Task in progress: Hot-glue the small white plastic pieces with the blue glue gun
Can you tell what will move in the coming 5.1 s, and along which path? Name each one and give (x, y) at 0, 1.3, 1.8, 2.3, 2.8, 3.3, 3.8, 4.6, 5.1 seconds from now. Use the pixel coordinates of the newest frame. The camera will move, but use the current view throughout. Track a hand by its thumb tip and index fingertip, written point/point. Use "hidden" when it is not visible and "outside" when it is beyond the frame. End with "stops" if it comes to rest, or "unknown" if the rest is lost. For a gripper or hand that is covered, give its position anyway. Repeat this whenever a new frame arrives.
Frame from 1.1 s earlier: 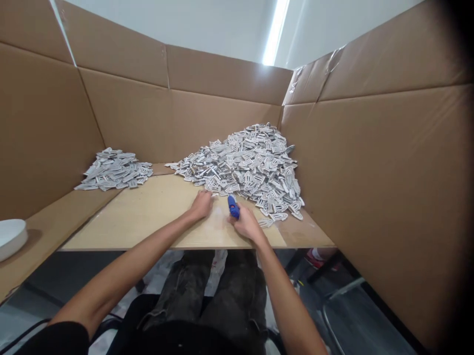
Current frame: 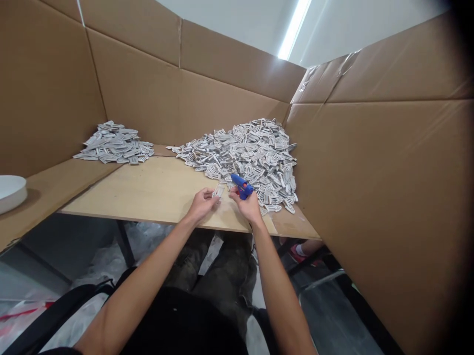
blue glue gun: (242, 186) (230, 192) (232, 189) (231, 195) (230, 195) (228, 196) (230, 190) (237, 193) (235, 193)
left hand: (221, 197)/(217, 193) (220, 210)/(225, 198) (223, 203)/(222, 195) (214, 191)/(214, 192) (218, 198)/(215, 193) stops
right hand: (230, 192)/(232, 190) (224, 195)/(228, 200) (224, 193)/(227, 195) (224, 200)/(230, 204) (222, 201)/(226, 203) (220, 202)/(222, 202) (226, 197)/(230, 194) (228, 196)/(235, 205) (229, 198)/(237, 203)

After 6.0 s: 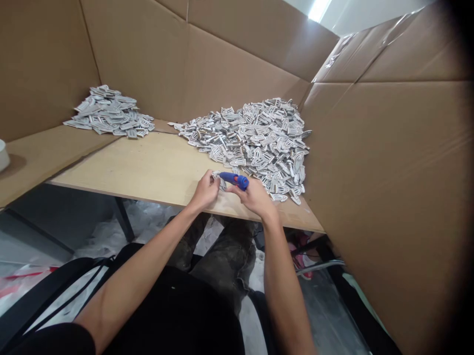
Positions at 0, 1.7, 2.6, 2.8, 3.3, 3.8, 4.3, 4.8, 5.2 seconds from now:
blue glue gun: (236, 180) (260, 168) (235, 182) (233, 184) (234, 183) (251, 175) (250, 170) stops
small white slotted plastic piece: hidden hidden (218, 162) (218, 165) (211, 170) (210, 179) (215, 179) (203, 171) (217, 179)
left hand: (220, 178)/(218, 180) (190, 140)/(189, 139) (212, 165)/(215, 166) (212, 169)/(214, 168) (207, 174)/(210, 167) (217, 180)/(216, 183) (227, 183)/(220, 178) (211, 168)/(205, 170) (223, 174)/(219, 177)
right hand: (227, 185)/(229, 189) (250, 167)/(258, 180) (235, 192)/(233, 184) (225, 193)/(231, 188) (231, 194)/(232, 189) (239, 183)/(245, 182) (231, 179)/(235, 178) (232, 175)/(238, 176) (232, 172)/(240, 176)

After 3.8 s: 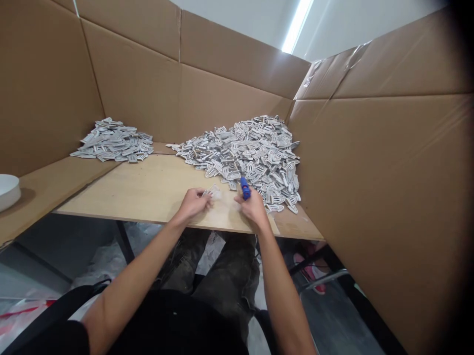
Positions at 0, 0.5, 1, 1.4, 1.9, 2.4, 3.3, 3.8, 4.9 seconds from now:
blue glue gun: (245, 188) (243, 185) (241, 186) (242, 184) (233, 187) (230, 187) (233, 193) (231, 193) (235, 188)
small white slotted plastic piece: (207, 195) (211, 196) (199, 189) (212, 196) (213, 198) (212, 197) (210, 195) (210, 195) (207, 192)
left hand: (213, 196)/(213, 199) (222, 198)/(216, 194) (206, 186)/(202, 188) (218, 190)/(215, 193) (219, 200)/(217, 191) (219, 195)/(215, 191) (220, 196)/(214, 193) (220, 196)/(215, 194) (217, 192)/(206, 191)
right hand: (235, 197)/(241, 196) (226, 195)/(230, 194) (226, 190)/(232, 192) (226, 188)/(234, 191) (223, 193)/(227, 194) (219, 194)/(225, 196) (228, 194)/(233, 205) (223, 194)/(234, 208) (222, 189)/(232, 196)

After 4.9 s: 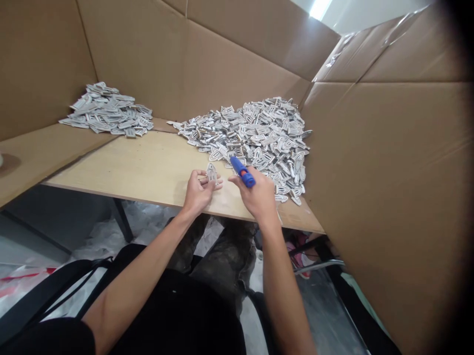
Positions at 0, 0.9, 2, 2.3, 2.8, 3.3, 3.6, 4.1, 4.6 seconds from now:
blue glue gun: (243, 173) (242, 178) (235, 181) (227, 186) (257, 168) (260, 171) (260, 172) (248, 182) (252, 179)
small white slotted plastic piece: (212, 175) (219, 183) (218, 182) (212, 178) hidden hidden hidden hidden hidden
small white slotted plastic piece: hidden hidden hidden hidden hidden hidden hidden (216, 157) (228, 167)
left hand: (223, 176)/(210, 174) (222, 178)/(219, 183) (224, 177)/(215, 185) (224, 180)/(215, 185) unknown
right hand: (230, 173)/(239, 180) (232, 180)/(243, 192) (223, 184)/(233, 191) (217, 189)/(226, 191) (244, 167)/(255, 181) (249, 169)/(257, 183) (249, 172)/(256, 181) (245, 194)/(246, 192) (248, 190)/(250, 189)

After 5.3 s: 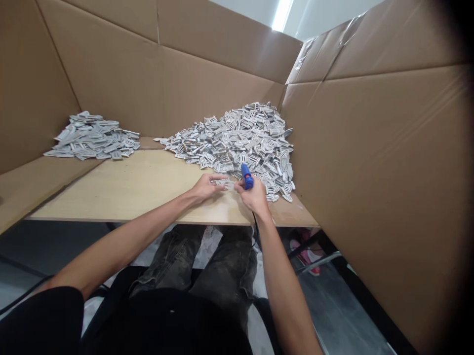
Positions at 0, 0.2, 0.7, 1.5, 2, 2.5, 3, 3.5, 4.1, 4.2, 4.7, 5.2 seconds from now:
blue glue gun: (247, 177) (246, 176) (239, 176) (243, 178) (240, 179) (239, 179) (231, 181) (228, 178) (242, 179) stops
right hand: (236, 186)/(238, 183) (237, 185)/(239, 184) (234, 187)/(235, 183) (237, 176)/(235, 183) (234, 179)/(235, 190) (231, 180)/(234, 190) (221, 185)/(227, 185) (226, 182)/(229, 182) (233, 181)/(240, 192) (232, 181)/(239, 192) (231, 182)/(240, 193) (228, 182)/(240, 192)

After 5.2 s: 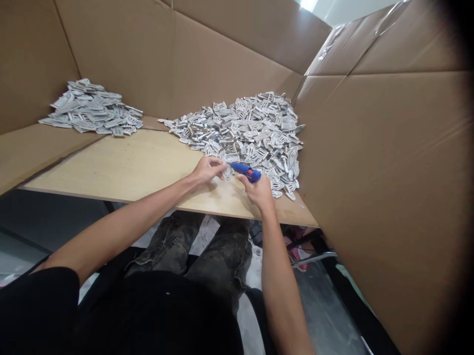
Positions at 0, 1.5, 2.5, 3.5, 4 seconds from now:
small white slotted plastic piece: (227, 172) (163, 122) hidden hidden hidden
left hand: (230, 166)/(225, 170) (167, 127)/(161, 120) unknown

